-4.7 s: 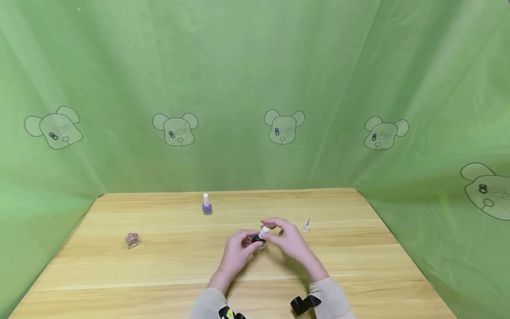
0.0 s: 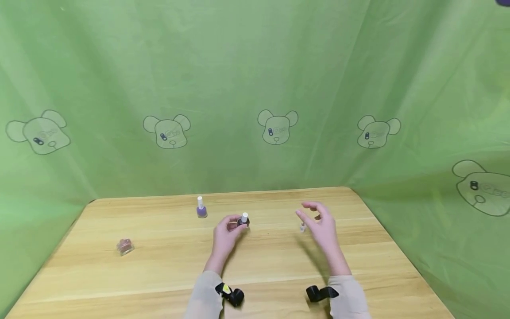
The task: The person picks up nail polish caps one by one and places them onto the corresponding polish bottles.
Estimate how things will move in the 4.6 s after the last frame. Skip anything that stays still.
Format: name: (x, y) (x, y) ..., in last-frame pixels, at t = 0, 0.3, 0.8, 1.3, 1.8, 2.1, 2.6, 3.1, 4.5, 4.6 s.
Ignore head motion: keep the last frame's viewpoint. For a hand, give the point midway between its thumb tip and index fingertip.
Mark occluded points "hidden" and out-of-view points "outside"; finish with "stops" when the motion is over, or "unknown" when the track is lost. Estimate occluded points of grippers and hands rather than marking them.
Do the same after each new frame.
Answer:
black nail polish bottle: (243, 222) (244, 217) (245, 211) stops
white cap with black brush: (245, 216) (245, 211) (246, 205) stops
left hand: (257, 220) (257, 215) (259, 208) (260, 205) (260, 206) (260, 206) (259, 206) (257, 205) (243, 213) (240, 212)
right hand: (311, 206) (318, 206) (317, 213) (315, 218) (314, 222) (314, 223) (313, 224) (313, 224) (310, 220) (309, 219)

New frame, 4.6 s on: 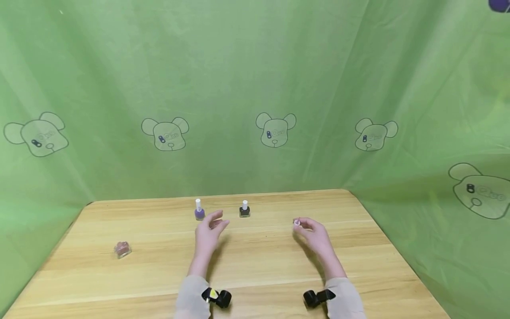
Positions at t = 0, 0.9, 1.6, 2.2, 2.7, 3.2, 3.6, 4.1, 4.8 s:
pink nail polish bottle: (123, 249) (123, 249) (123, 249) (123, 249) (120, 248) (122, 248) (125, 247) (138, 242) (164, 234)
white cap with pink brush: (297, 222) (281, 222) (267, 228) (257, 234) (253, 240) (250, 243) (250, 244) (250, 242) (256, 239)
left hand: (238, 215) (202, 214) (164, 219) (140, 230) (135, 238) (137, 245) (141, 245) (154, 238) (180, 231)
right hand: (307, 221) (290, 221) (277, 227) (267, 233) (262, 238) (259, 241) (258, 242) (259, 241) (264, 237)

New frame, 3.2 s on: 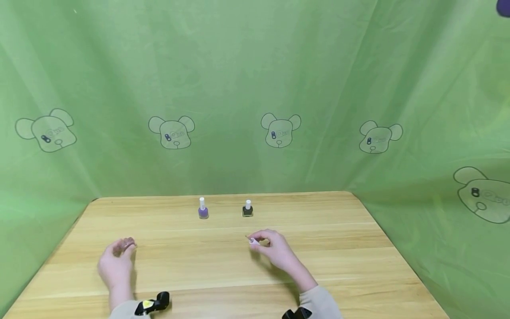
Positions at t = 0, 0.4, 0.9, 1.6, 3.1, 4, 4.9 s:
pink nail polish bottle: (127, 245) (130, 243) (143, 238) (168, 232) (219, 227) (241, 233) (248, 236)
white cap with pink brush: (253, 242) (253, 243) (254, 242) (259, 238) (271, 226) (269, 228) (266, 232)
left hand: (142, 242) (145, 241) (158, 236) (183, 229) (235, 225) (258, 232) (264, 234)
right hand: (262, 241) (261, 242) (262, 241) (267, 236) (280, 225) (278, 228) (275, 232)

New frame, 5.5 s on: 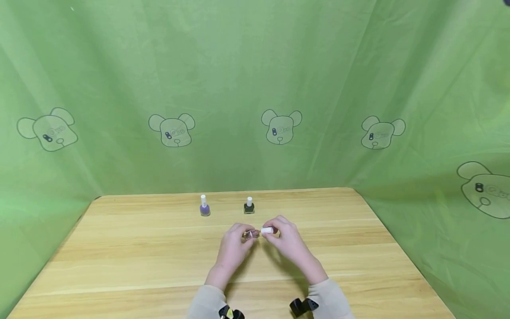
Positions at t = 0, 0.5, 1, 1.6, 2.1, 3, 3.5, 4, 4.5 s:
pink nail polish bottle: (251, 234) (253, 236) (255, 237) (256, 236) stops
right hand: (275, 231) (273, 233) (274, 236) (273, 224) (274, 228) (274, 223) (274, 227) (278, 230) (277, 218)

